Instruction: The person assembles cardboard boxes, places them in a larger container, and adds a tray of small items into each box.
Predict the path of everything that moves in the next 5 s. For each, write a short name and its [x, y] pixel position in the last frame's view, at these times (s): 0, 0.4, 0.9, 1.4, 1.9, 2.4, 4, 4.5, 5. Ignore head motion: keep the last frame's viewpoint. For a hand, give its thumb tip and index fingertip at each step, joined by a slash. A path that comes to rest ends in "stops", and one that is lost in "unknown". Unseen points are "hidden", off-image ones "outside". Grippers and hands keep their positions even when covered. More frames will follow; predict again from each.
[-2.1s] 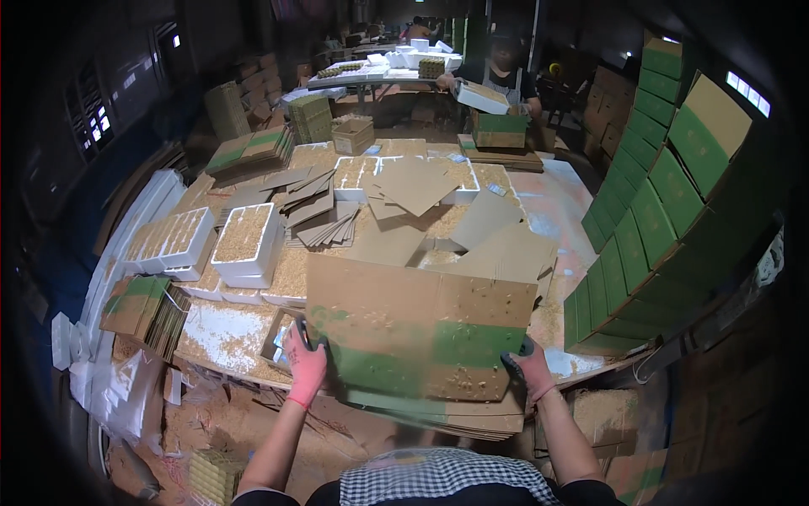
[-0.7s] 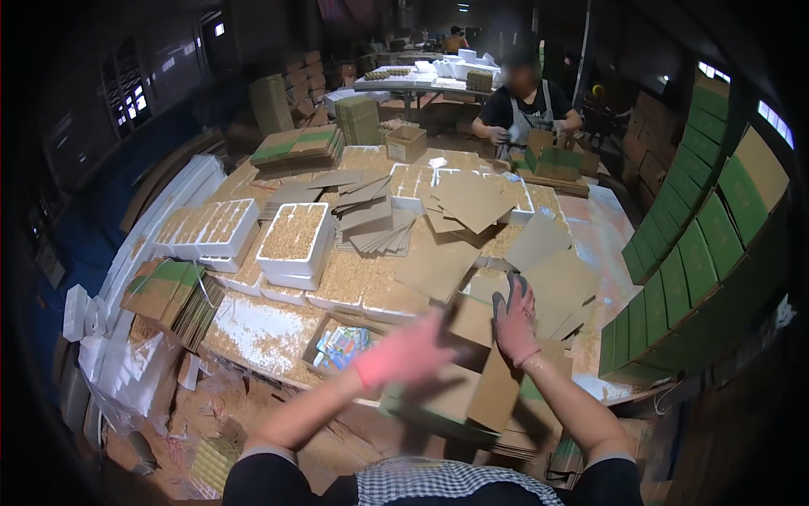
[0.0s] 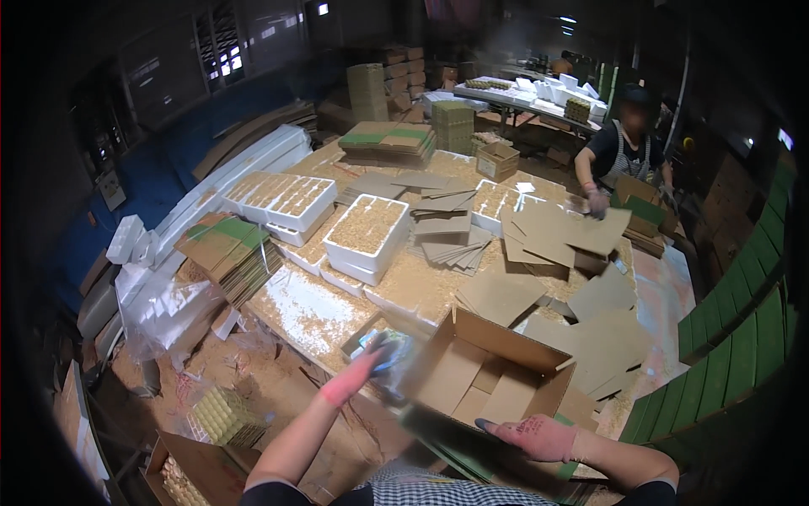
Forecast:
green and brown cardboard box: [487, 386] [496, 367] [497, 401] [497, 401] [497, 401] [497, 401] [480, 370] [749, 139] hidden
white foam tray filled with husks: [367, 229] [360, 231] [444, 278] [508, 375] [488, 378] [503, 368] hidden hidden hidden
brown cardboard sheet: [502, 295] [502, 295] [502, 295] [502, 295] [492, 292] [502, 258] [495, 371] hidden hidden
left hand: [402, 361]/[408, 353] [466, 364]/[471, 343] [462, 358]/[463, 337] [458, 344]/[460, 344] [467, 301]/[452, 287] [474, 246]/[477, 238] [439, 358]/[442, 356] [691, 158]/[705, 166] unknown
right hand: [505, 445]/[480, 421] [368, 259]/[385, 247] [524, 287]/[509, 285] [564, 354]/[566, 352] [481, 388]/[496, 375] [583, 385]/[586, 365] [507, 388]/[536, 373] unknown

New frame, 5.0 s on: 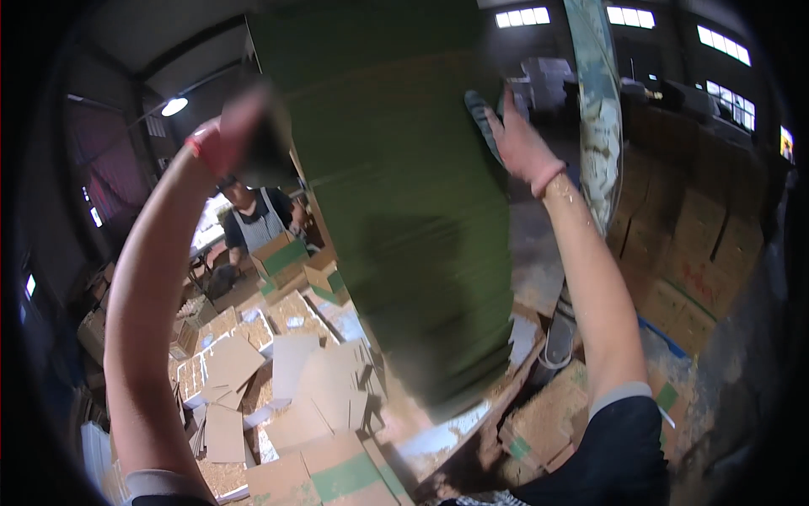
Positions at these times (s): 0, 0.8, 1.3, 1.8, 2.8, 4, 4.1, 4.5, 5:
green and brown cardboard box: [377, 70] hidden hidden hidden [305, 118] stops
stack of green boxes: [417, 247] [450, 234] [462, 240] [431, 245] [353, 271] stops
green and brown cardboard box: [322, 478] [322, 478] [322, 478] [322, 478] [251, 493] outside [269, 505] outside outside
white foam tray filled with husks: [213, 476] [213, 476] [213, 476] [213, 476] [213, 476] [213, 476] [213, 476] [213, 476] [245, 477]
left hand: [280, 98]/[288, 97] [447, 87]/[427, 70] unknown
right hand: [486, 118]/[505, 86] [471, 351]/[485, 334] [463, 331]/[493, 303] [445, 342]/[456, 322] [291, 447]/[269, 422] [307, 476]/[312, 452] [303, 503]/[305, 479] outside [268, 488]/[275, 472]

